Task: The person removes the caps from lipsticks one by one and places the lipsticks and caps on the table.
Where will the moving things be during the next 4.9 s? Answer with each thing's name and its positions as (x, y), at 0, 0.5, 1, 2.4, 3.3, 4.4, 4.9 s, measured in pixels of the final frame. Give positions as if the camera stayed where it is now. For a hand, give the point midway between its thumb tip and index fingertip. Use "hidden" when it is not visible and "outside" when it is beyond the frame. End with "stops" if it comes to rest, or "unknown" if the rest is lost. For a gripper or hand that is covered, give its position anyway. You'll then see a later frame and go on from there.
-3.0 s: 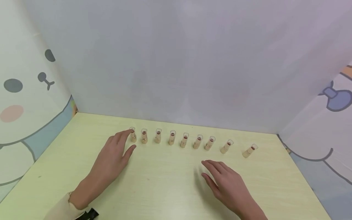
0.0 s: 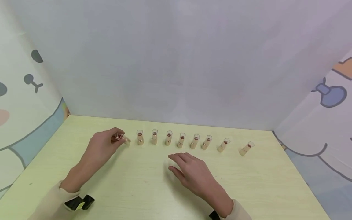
gold tube of red lipstick: (125, 139) (128, 147) (136, 156) (159, 165) (162, 164) (168, 166) (169, 167)
clear lipstick cap: (119, 136) (121, 145) (127, 153) (149, 161) (139, 155) (142, 170) (144, 176)
left hand: (123, 140) (126, 148) (133, 158) (153, 164) (139, 153) (146, 175) (147, 182)
right hand: (168, 165) (164, 163) (158, 162) (157, 171) (163, 170) (167, 170) (168, 171)

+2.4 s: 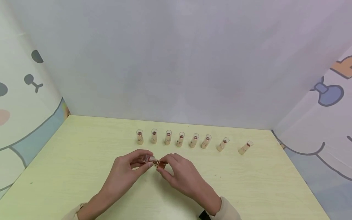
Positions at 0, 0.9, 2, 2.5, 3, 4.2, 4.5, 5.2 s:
gold tube of red lipstick: (159, 164) (161, 163) (167, 165) (169, 165) (169, 165) (172, 166) (172, 167) (168, 174)
clear lipstick cap: (149, 159) (139, 154) (142, 170) (144, 175) stops
left hand: (153, 163) (138, 152) (146, 174) (147, 181) (149, 182) (138, 141) (137, 137) (141, 136)
right hand: (157, 170) (162, 169) (167, 169) (168, 170) (168, 171) (171, 172) (171, 173) (167, 179)

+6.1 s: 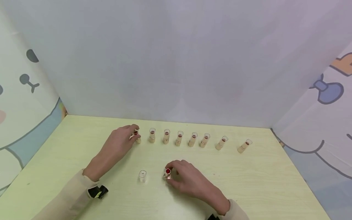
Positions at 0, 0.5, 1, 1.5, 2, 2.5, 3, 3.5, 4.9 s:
gold tube of red lipstick: (137, 137) (142, 139) (152, 147) (164, 157) (168, 160) (170, 161) (170, 162) (170, 162) (174, 160)
clear lipstick cap: (136, 132) (139, 135) (148, 143) (160, 154) (163, 158) (163, 158) (162, 157) (161, 157) (159, 152)
left hand: (137, 136) (141, 139) (152, 148) (164, 160) (168, 163) (168, 164) (167, 164) (167, 163) (160, 155)
right hand: (166, 179) (169, 167) (169, 160) (166, 162) (166, 166) (166, 166) (167, 167) (168, 167) (173, 165)

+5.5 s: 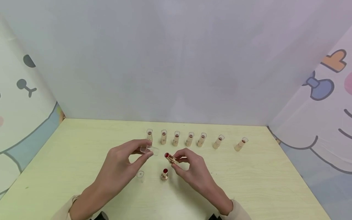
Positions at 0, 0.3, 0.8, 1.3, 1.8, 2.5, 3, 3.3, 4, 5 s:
gold tube of red lipstick: (171, 159) (171, 159) (172, 159) (171, 159) (171, 160) (175, 160) (179, 162) (183, 164) (183, 168) (184, 173)
clear lipstick cap: (150, 150) (143, 154) (123, 160) (118, 170) (122, 176) (125, 177) stops
left hand: (150, 154) (143, 157) (124, 164) (121, 173) (126, 179) (127, 180) (126, 158) (133, 150) (141, 132) (151, 135)
right hand: (172, 165) (172, 164) (172, 165) (172, 165) (172, 166) (173, 165) (177, 167) (180, 170) (180, 175) (182, 180)

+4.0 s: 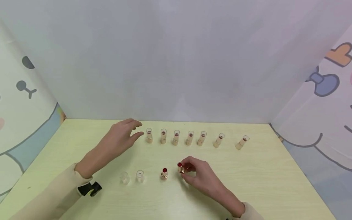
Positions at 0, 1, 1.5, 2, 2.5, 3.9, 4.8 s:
gold tube of red lipstick: (149, 137) (149, 137) (149, 138) (150, 139) (160, 149) (174, 164) (174, 164)
clear lipstick cap: (149, 131) (149, 132) (148, 132) (149, 134) (158, 145) (172, 161) (172, 160)
left hand: (140, 131) (151, 134) (150, 136) (151, 140) (162, 151) (176, 167) (176, 167)
right hand: (180, 175) (182, 179) (185, 176) (187, 165) (180, 165) (173, 170) (174, 170)

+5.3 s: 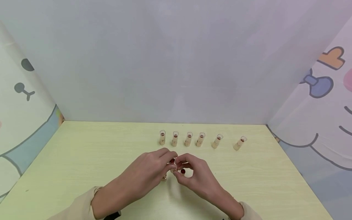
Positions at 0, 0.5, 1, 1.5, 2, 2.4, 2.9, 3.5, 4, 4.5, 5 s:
gold tube of red lipstick: (173, 165) (174, 168) (175, 166) (179, 164) (186, 161) (192, 159) (197, 160) (198, 163) (197, 166) stops
clear lipstick cap: (172, 160) (170, 155) (164, 151) (160, 154) (155, 159) (153, 166) (153, 169) (152, 173) stops
left hand: (176, 167) (173, 159) (166, 152) (163, 156) (159, 165) (156, 171) (154, 174) (152, 179) (152, 181) (153, 177) (154, 152)
right hand: (174, 172) (175, 173) (176, 173) (179, 170) (187, 167) (193, 166) (197, 167) (197, 169) (196, 172) (196, 174) (195, 175)

